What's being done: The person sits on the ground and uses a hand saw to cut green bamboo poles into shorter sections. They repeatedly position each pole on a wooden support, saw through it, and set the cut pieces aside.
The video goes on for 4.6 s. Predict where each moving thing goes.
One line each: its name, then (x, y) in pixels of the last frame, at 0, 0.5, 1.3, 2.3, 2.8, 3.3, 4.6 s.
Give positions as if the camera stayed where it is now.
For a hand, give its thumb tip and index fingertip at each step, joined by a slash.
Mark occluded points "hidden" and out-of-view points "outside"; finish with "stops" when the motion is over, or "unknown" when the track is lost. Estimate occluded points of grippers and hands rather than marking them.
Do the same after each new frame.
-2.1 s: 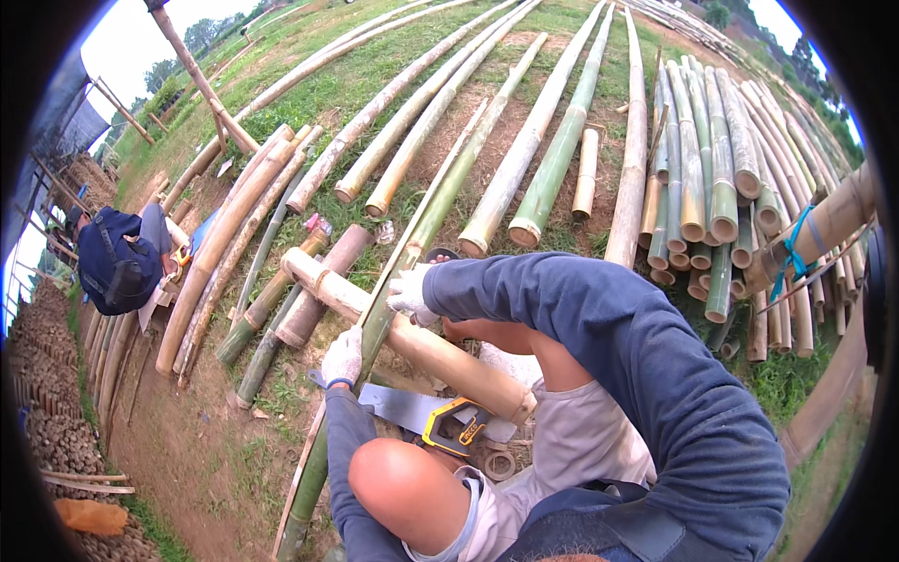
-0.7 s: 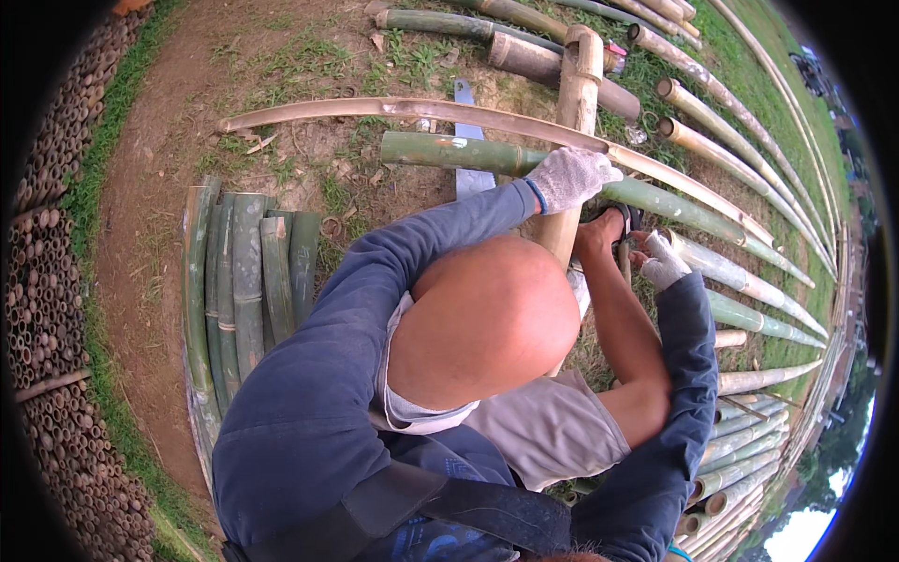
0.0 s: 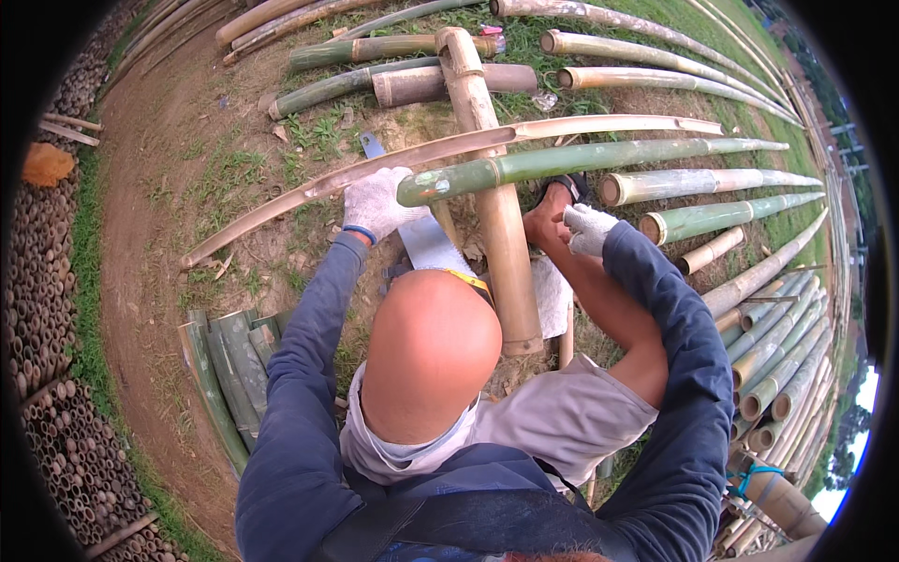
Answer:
long green bamboo pole: (590, 156) (603, 150) (593, 153) (609, 149) (619, 151) (620, 152) (597, 151)
long split bamboo strip: (457, 143) (451, 152) (418, 127) (415, 105) stops
hand saw with yellow and black handle: (426, 242) (426, 242) (426, 242) (426, 242) (417, 228) (458, 337) (481, 321)
left hand: (427, 212)/(409, 179) (452, 201)/(435, 177) (453, 199)/(435, 178) (452, 197)/(434, 173) (451, 197)/(434, 170) (455, 196)/(438, 169) (390, 217)/(377, 182)
right hand: (561, 245)/(555, 221) (536, 151)/(528, 125) (472, 145)/(474, 129) (441, 293)/(446, 274) (446, 318)/(446, 298) (499, 360)/(495, 336) (468, 352)/(479, 325)

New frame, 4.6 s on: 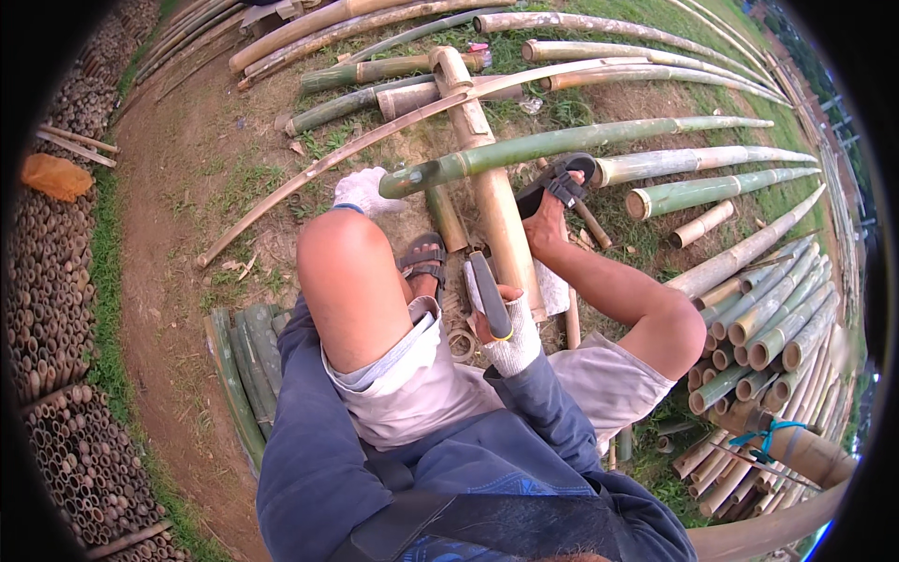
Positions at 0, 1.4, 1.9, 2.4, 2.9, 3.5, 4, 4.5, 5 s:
hand saw with yellow and black handle: (480, 267) (515, 148) (522, 221) (457, 155) (440, 143) (460, 159) (461, 149) (446, 74) (451, 135)
left hand: (400, 211)/(387, 183) (406, 196)/(399, 173) (399, 189)/(391, 168) (402, 198)/(393, 173) (407, 196)/(400, 171) (404, 188)/(392, 167) (407, 191)/(396, 175) (412, 203)/(401, 183) (371, 139)/(365, 138)
right hand: (475, 316)/(483, 290) (489, 357)/(503, 317) (443, 335)/(468, 289) (426, 246)/(445, 207) (444, 211)/(453, 181) (454, 246)/(464, 212) (465, 269)/(477, 233) (491, 337)/(505, 301) (464, 285)/(474, 251)

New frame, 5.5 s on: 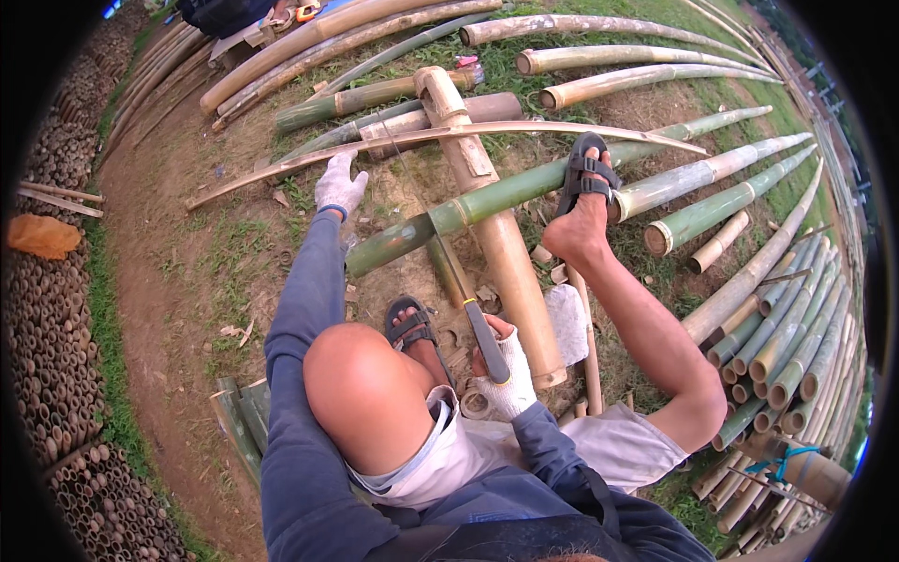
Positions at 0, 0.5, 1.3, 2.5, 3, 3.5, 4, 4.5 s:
long split bamboo strip: (442, 132) (483, 131) (482, 80) (409, 128) stops
hand saw with yellow and black handle: (452, 270) (445, 271) (434, 258) (455, 285) (460, 273) (467, 283) (489, 350) (500, 386)
left hand: (365, 174)/(352, 151) (376, 167)/(366, 132) (361, 128)/(350, 112) (412, 250)/(396, 225) (409, 247)/(396, 224) (415, 248)/(398, 225) (413, 247)/(400, 224) (414, 253)/(403, 233)
right hand: (479, 353)/(486, 315) (453, 368)/(472, 320) (444, 356)/(460, 316) (460, 362)/(472, 316) (480, 364)/(488, 323) (491, 377)/(507, 334) (512, 431)/(518, 392) (510, 458)/(531, 418)

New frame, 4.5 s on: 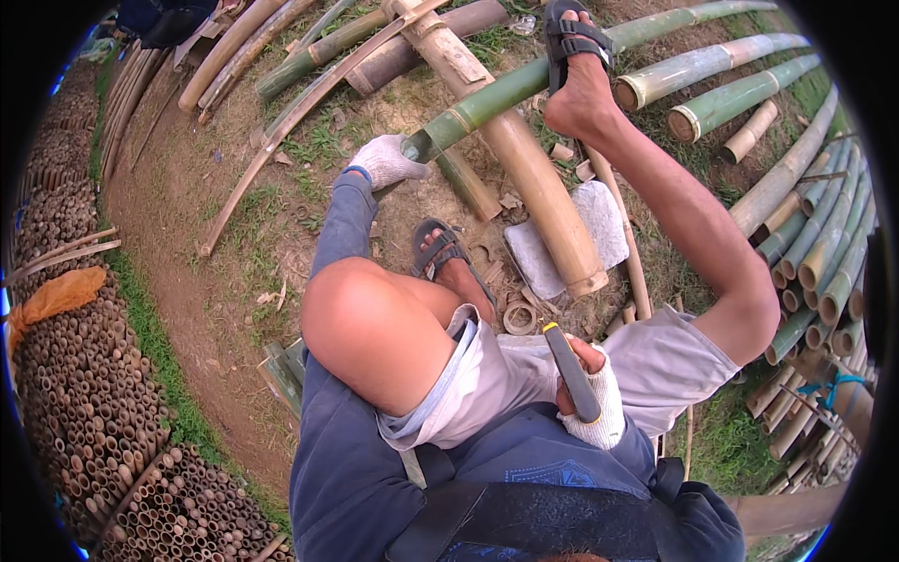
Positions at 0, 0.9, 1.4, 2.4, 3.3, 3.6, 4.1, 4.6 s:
hand saw with yellow and black handle: (531, 298) (450, 166) (460, 182) (489, 212) (529, 280) (483, 217) (482, 201) (523, 257)
right hand: (552, 376)/(567, 330) (481, 253)/(485, 198) (495, 259)/(495, 208) (530, 297)/(530, 247) (563, 361)/(570, 318) (518, 293)/(520, 244) (523, 277)/(522, 228) (556, 336)/(558, 287)

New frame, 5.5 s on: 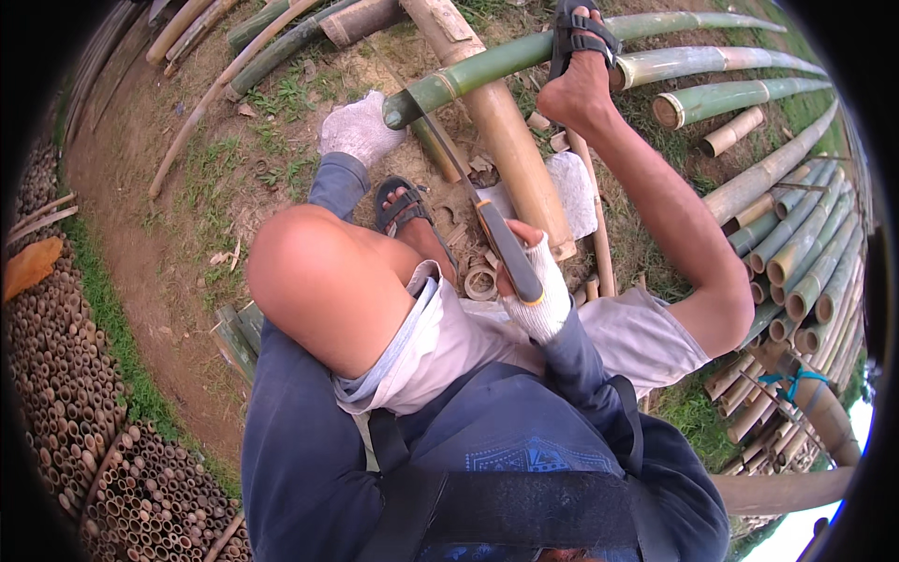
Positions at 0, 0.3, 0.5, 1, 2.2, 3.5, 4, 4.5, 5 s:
hand saw with yellow and black handle: (468, 187) (479, 197) (447, 148) (428, 133) (437, 148) (431, 127) (477, 192) (488, 229) (475, 214)
left hand: (401, 125)/(381, 109) (401, 124)/(381, 111) (399, 122)/(379, 109) (394, 122)/(376, 109) (392, 123)/(375, 110) (393, 118)/(375, 108) (395, 118)/(378, 104) (393, 118)/(378, 101) (382, 113)/(371, 96)
right hand: (504, 272)/(506, 227) (512, 282)/(518, 234) (482, 230)/(485, 185) (456, 215)/(462, 168) (465, 220)/(474, 173) (462, 211)/(466, 169) (508, 268)/(512, 221) (518, 306)/(522, 266) (489, 292)/(501, 243)

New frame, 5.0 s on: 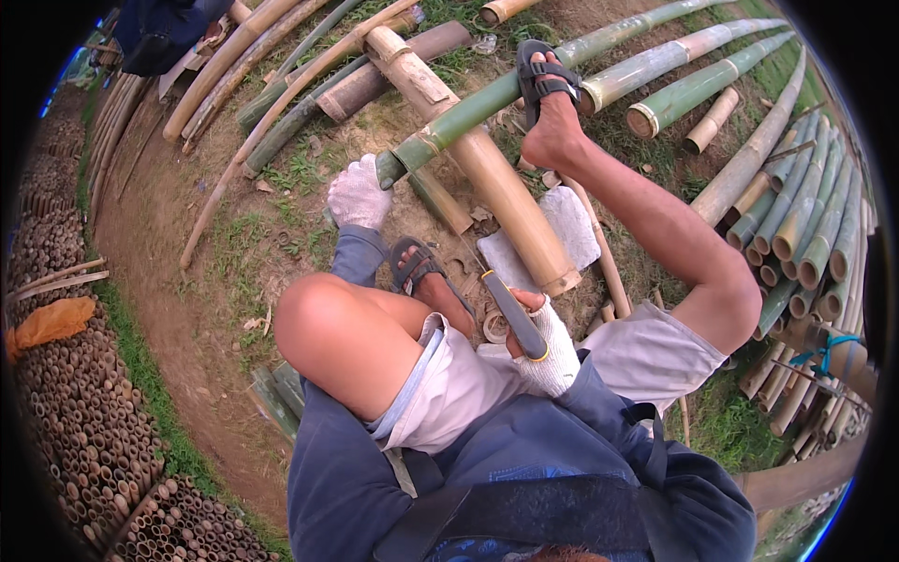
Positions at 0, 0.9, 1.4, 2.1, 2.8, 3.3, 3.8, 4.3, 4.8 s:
long green bamboo pole: (541, 70) (541, 67) (540, 62) (539, 66) (545, 61) (545, 61) (545, 61) (576, 44) (505, 65)
hand saw with yellow and black handle: (475, 260) (439, 214) (450, 239) (438, 215) (512, 276) (706, 222) (745, 275) (669, 248) (667, 237)
short green bamboo offcut: hidden hidden hidden (362, 183) (362, 192) (428, 200) hidden hidden hidden
left hand: (384, 179)/(371, 165) (383, 179)/(369, 161) (377, 171)/(365, 153) (384, 188)/(360, 163) (387, 193)/(361, 195) (429, 183)/(408, 179) (414, 145)/(380, 122) (426, 166)/(407, 139) (296, 260)/(271, 239)
right hand: (499, 330)/(503, 283) (472, 300)/(478, 251) (486, 324)/(485, 281) (463, 308)/(472, 258) (578, 362)/(581, 323) (739, 418)/(764, 371) (742, 391)/(758, 376) (626, 328)/(658, 305) (606, 297)/(640, 262)

